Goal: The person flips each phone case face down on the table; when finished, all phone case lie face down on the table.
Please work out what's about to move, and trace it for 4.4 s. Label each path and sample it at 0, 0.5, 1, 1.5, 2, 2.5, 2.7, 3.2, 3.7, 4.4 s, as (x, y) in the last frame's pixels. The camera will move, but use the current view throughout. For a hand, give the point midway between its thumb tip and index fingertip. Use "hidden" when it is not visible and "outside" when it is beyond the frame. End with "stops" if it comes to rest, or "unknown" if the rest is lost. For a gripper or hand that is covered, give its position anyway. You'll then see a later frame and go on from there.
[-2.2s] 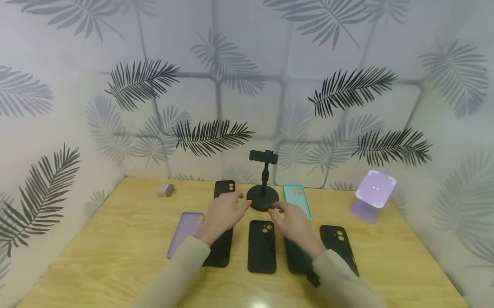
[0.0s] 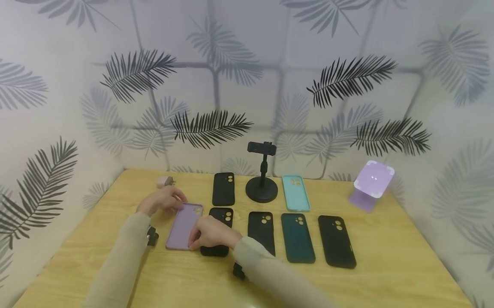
left hand: (191, 201) (192, 196) (199, 190) (200, 190) (198, 197) (197, 203) (197, 204) (196, 205) (201, 196) (216, 207)
right hand: (197, 240) (196, 240) (189, 227) (191, 218) (199, 217) (200, 225) (200, 226) (203, 225) (223, 224) (229, 228)

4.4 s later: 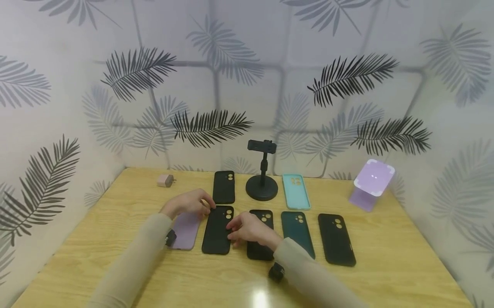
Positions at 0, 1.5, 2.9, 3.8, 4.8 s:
left hand: (216, 206) (227, 199) (223, 205) (218, 195) (216, 185)
right hand: (229, 227) (225, 217) (236, 218) (236, 212) (236, 196)

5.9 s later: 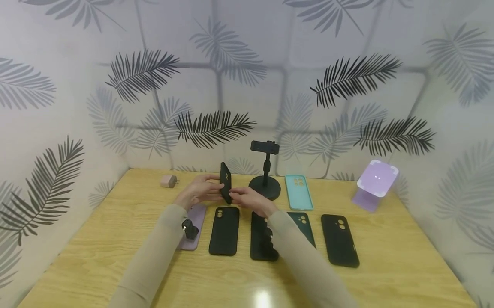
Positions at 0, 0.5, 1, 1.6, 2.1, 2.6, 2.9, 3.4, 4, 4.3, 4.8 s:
left hand: (226, 179) (230, 181) (231, 185) (225, 186) (222, 186) (222, 184) (230, 182) (250, 199) (255, 211) stops
right hand: (233, 189) (231, 182) (237, 180) (239, 186) (240, 191) (241, 192) (245, 191) (259, 199) (275, 215) (275, 219) (274, 222)

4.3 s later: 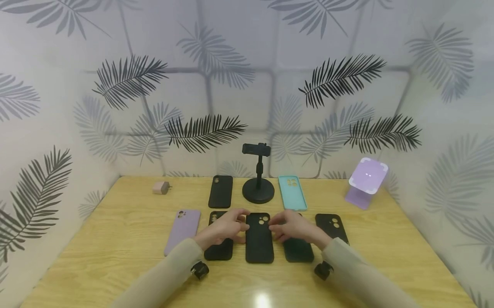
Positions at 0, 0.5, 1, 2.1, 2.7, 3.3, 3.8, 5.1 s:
left hand: (251, 215) (250, 212) (252, 207) (256, 207) (254, 210) (251, 212) (250, 211) (275, 189)
right hand: (269, 220) (269, 223) (263, 222) (258, 218) (265, 213) (269, 218) (271, 220) (298, 195)

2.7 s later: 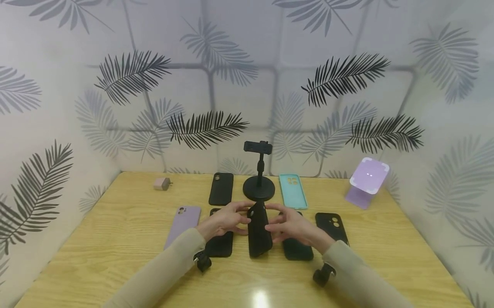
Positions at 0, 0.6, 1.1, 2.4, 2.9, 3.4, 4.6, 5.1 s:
left hand: (254, 208) (252, 210) (250, 209) (275, 188) (281, 189) (280, 192) (292, 186) (291, 192)
right hand: (265, 211) (269, 216) (272, 218) (299, 194) (301, 196) (300, 198) (294, 188) (296, 186)

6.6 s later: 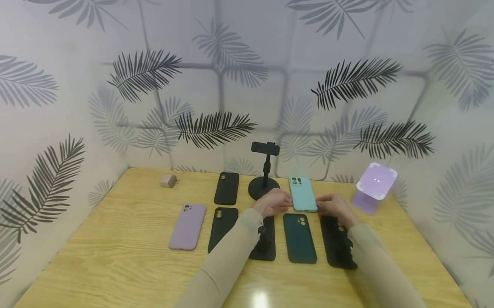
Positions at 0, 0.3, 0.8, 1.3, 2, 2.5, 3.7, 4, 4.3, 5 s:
left hand: (289, 195) (289, 194) (289, 197) (288, 203) (287, 203) (287, 203) (293, 202) (293, 205) (292, 205) (288, 207)
right hand: (311, 199) (312, 199) (309, 201) (306, 217) (305, 219) (300, 219) (292, 212) (292, 211) (295, 211) (301, 214)

